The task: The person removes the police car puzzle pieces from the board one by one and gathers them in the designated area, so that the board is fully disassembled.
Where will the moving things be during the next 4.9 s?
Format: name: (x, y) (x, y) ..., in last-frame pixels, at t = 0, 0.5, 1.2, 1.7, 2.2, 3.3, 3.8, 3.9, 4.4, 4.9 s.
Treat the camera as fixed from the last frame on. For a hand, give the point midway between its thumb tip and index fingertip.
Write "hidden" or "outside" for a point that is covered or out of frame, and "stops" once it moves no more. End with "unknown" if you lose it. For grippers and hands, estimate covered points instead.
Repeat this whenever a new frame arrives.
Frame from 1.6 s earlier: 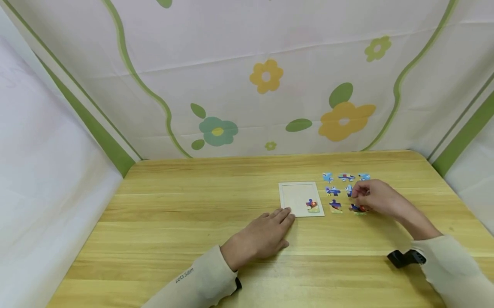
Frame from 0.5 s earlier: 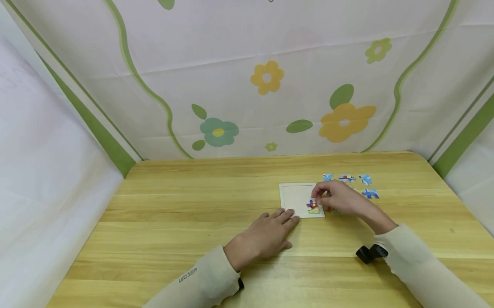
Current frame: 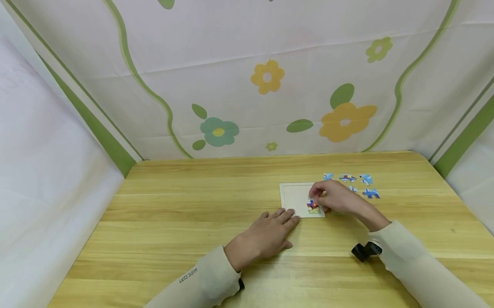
corner puzzle piece with purple, red and pale yellow print: (313, 207) (313, 207) (314, 206) (319, 202) (339, 201) (378, 205) stops
right hand: (314, 201) (314, 203) (316, 202) (321, 199) (342, 195) (380, 199) (383, 202) stops

